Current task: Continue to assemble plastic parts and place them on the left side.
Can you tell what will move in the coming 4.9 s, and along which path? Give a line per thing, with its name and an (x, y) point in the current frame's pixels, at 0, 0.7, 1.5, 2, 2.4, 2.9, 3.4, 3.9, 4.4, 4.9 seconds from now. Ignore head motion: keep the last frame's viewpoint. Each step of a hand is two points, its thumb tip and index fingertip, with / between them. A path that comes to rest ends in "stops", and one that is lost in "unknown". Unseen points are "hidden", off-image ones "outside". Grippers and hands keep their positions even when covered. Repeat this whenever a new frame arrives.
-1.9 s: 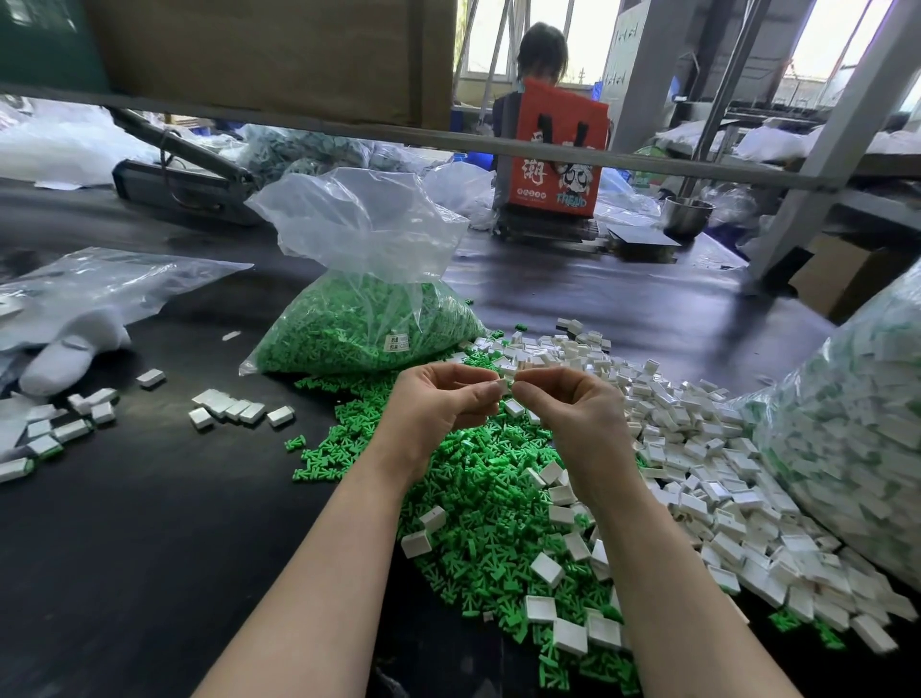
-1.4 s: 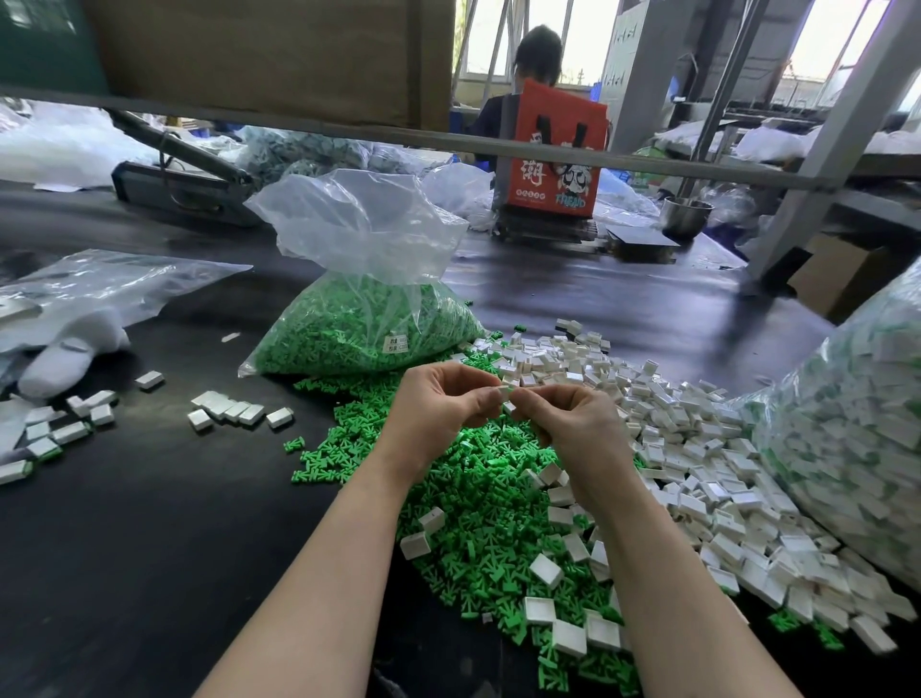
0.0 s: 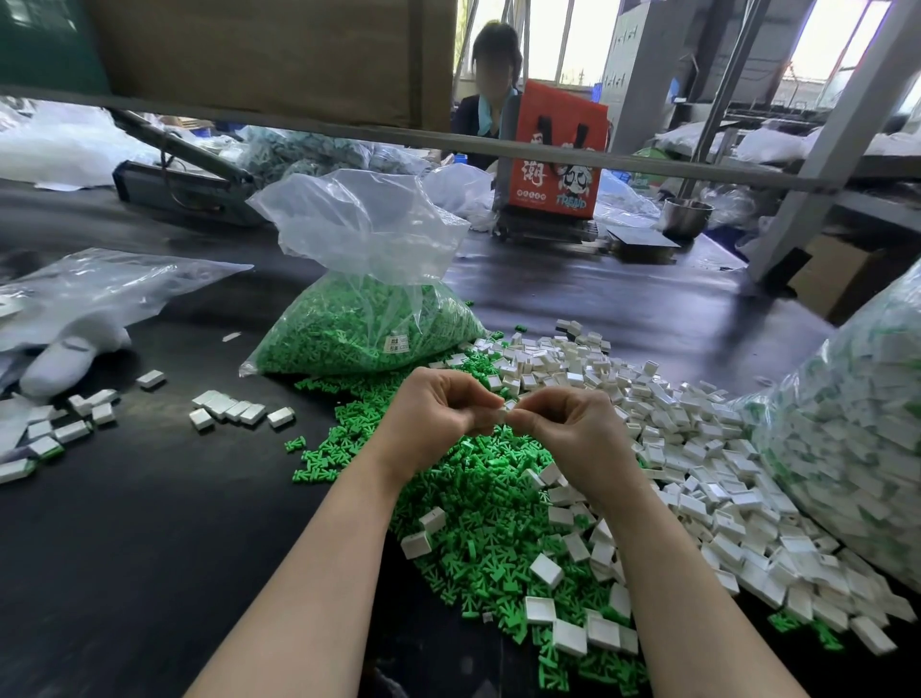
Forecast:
white plastic housing: (505, 407) (503, 393) (502, 387) (506, 391) (503, 405) (504, 406) (506, 408) (501, 393) stops
green plastic clip: (509, 409) (509, 395) (511, 387) (511, 394) (507, 406) (508, 407) (509, 409) (509, 394) stops
left hand: (499, 419)/(504, 408) (506, 397)/(504, 390) (501, 392)/(507, 386) (499, 396)/(506, 392) (497, 405)/(503, 398) (499, 407)/(511, 396) (500, 412)/(512, 399) (496, 399)/(505, 386) stops
right hand: (502, 419)/(506, 417) (506, 402)/(506, 399) (515, 388)/(514, 387) (507, 401)/(508, 403) (505, 409)/(507, 412) (505, 410)/(506, 410) (505, 413)/(506, 413) (514, 399)/(514, 397) (517, 393)/(524, 381) (516, 390)/(519, 385)

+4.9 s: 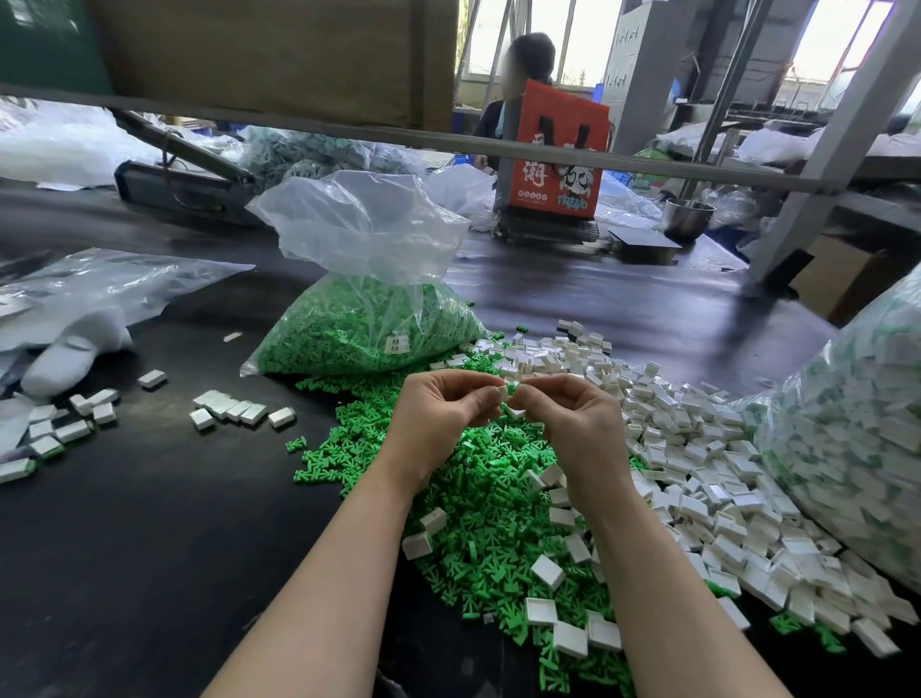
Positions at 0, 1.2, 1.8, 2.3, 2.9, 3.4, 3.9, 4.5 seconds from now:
white plastic housing: (504, 387) (506, 412) (490, 391) (490, 387) (494, 386) (494, 383) (498, 383) (506, 386)
green plastic clip: (512, 389) (508, 413) (519, 408) hidden hidden hidden hidden hidden
green plastic clip: hidden hidden hidden hidden (508, 438) (516, 391) (522, 384) (518, 379)
left hand: (500, 394)/(506, 385) (496, 416)/(504, 410) (488, 395)/(493, 389) (488, 391)/(490, 384) (495, 393)/(493, 385) (494, 387)/(496, 380) (497, 386)/(497, 381) (506, 393)/(507, 389)
right hand: (517, 390)/(521, 385) (507, 417)/(508, 421) (520, 413)/(525, 409) (511, 422)/(511, 421) (506, 431)/(512, 429) (518, 395)/(524, 389) (526, 391)/(515, 369) (523, 379)/(525, 377)

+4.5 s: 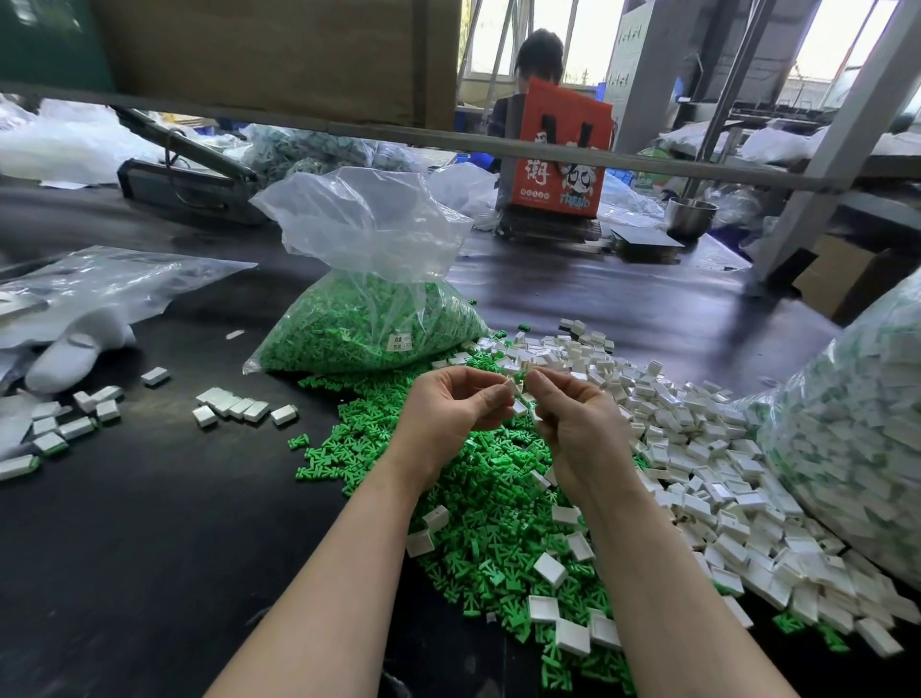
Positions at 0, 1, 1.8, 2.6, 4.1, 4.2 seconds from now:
white plastic housing: (509, 384) (507, 413) (505, 422) (503, 412) (507, 400) (506, 399)
green plastic clip: (521, 377) (512, 414) (509, 422) (517, 404) (512, 397) (512, 393)
left hand: (509, 391)/(510, 387) (499, 417)/(504, 413) (496, 427)/(505, 425) (512, 432)/(513, 403) (503, 404)/(507, 384) (502, 405)/(508, 387)
right hand: (526, 377)/(528, 375) (509, 418)/(513, 421) (507, 429)/(510, 430) (515, 412)/(515, 424) (514, 405)/(514, 409) (513, 405)/(512, 408)

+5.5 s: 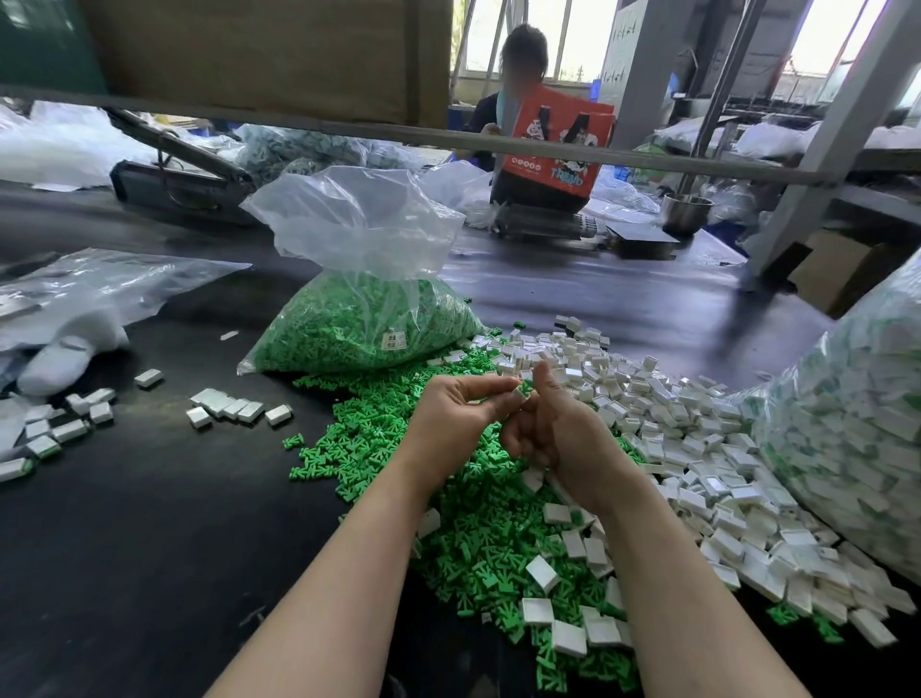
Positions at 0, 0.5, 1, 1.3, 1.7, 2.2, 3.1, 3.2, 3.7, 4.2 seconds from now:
white plastic housing: (517, 389) (518, 394) (517, 394) (517, 394) (518, 395) (525, 395) (479, 369) (482, 369) (489, 366) (499, 371)
green plastic clip: hidden hidden hidden hidden hidden hidden hidden (491, 437) (513, 379) (529, 372)
left hand: (520, 399)/(524, 378) (515, 403)/(521, 389) (515, 401)/(526, 391) (515, 402)/(525, 392) (516, 401)/(527, 390) (521, 400)/(528, 395) (480, 372)/(482, 365) (481, 372)/(483, 366) (488, 369)/(492, 358) (498, 376)/(500, 370)
right hand: (538, 360)/(499, 426) (529, 370)/(492, 418) (531, 373)/(488, 413) (533, 375)/(487, 410) (534, 373)/(486, 413) (532, 368)/(495, 416) (485, 435)/(487, 427) (488, 430)/(483, 425) (512, 383)/(517, 378) (533, 372)/(530, 361)

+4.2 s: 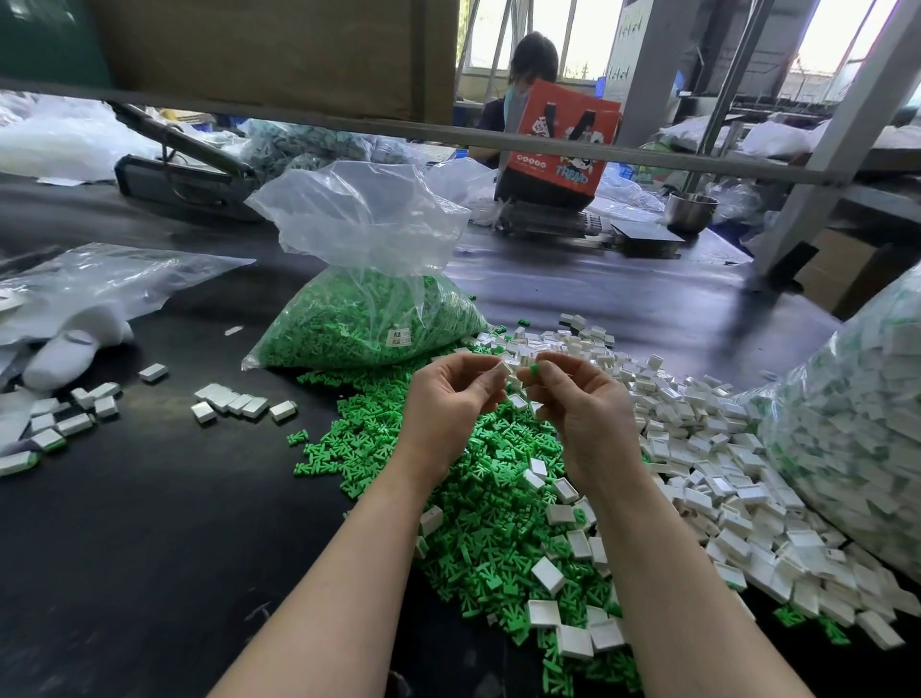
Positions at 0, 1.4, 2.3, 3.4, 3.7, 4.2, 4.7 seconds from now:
white plastic housing: (505, 368) (510, 404) (509, 384) (522, 387) stops
green plastic clip: (535, 370) (515, 404) (518, 387) (530, 392) stops
left hand: (503, 374)/(506, 367) (508, 409)/(509, 397) (511, 393)/(515, 379) (520, 395)/(540, 385) (517, 391)/(533, 382) stops
right hand: (539, 370)/(536, 359) (511, 405)/(512, 411) (524, 385)/(510, 398) (531, 379)/(495, 398) stops

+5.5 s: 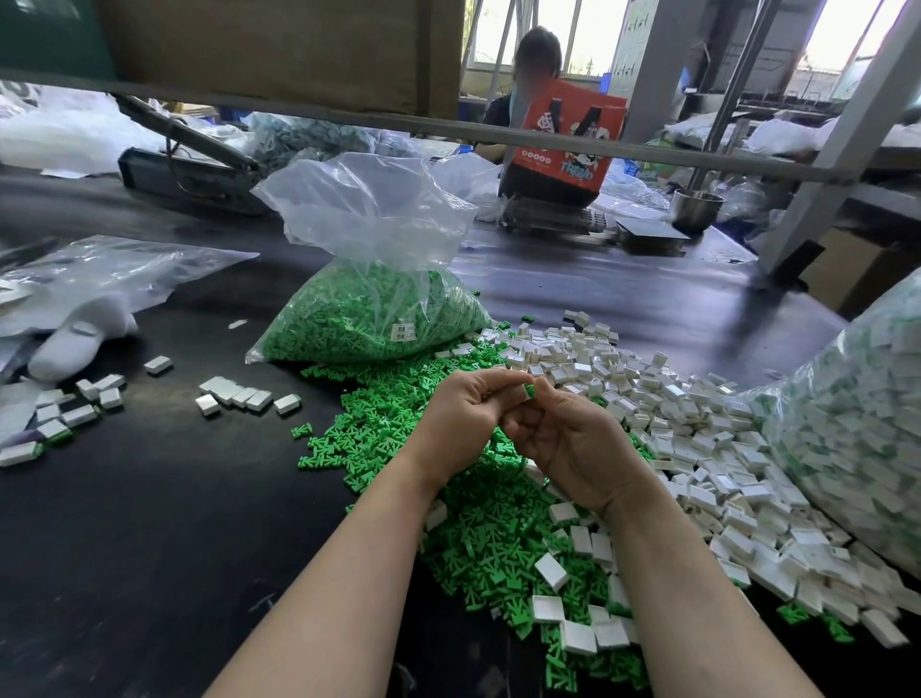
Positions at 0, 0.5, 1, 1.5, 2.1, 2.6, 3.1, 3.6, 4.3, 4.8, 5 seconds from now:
white plastic housing: (524, 387) (525, 389) (522, 383) (522, 384) (511, 387) (501, 375) (474, 360) (477, 363) (490, 365) (501, 365) (506, 368)
green plastic clip: hidden hidden hidden hidden hidden hidden hidden hidden (524, 427) (531, 372) (532, 371)
left hand: (515, 392)/(528, 379) (517, 392)/(531, 382) (518, 390)/(533, 383) (520, 390)/(528, 381) (507, 390)/(513, 390) (497, 377)/(502, 373) (476, 363)/(477, 359) (479, 366)/(481, 362) (492, 365)/(490, 360) (506, 371)/(508, 365) (510, 373)/(510, 369)
right hand: (533, 378)/(501, 390) (536, 379)/(498, 397) (532, 369)/(503, 403) (531, 380)/(529, 377) (519, 387)/(516, 398) (546, 379)/(543, 381) (499, 421)/(504, 435) (531, 410)/(531, 403) (525, 424)/(524, 426) (531, 383)/(532, 356) (536, 381)/(526, 362)

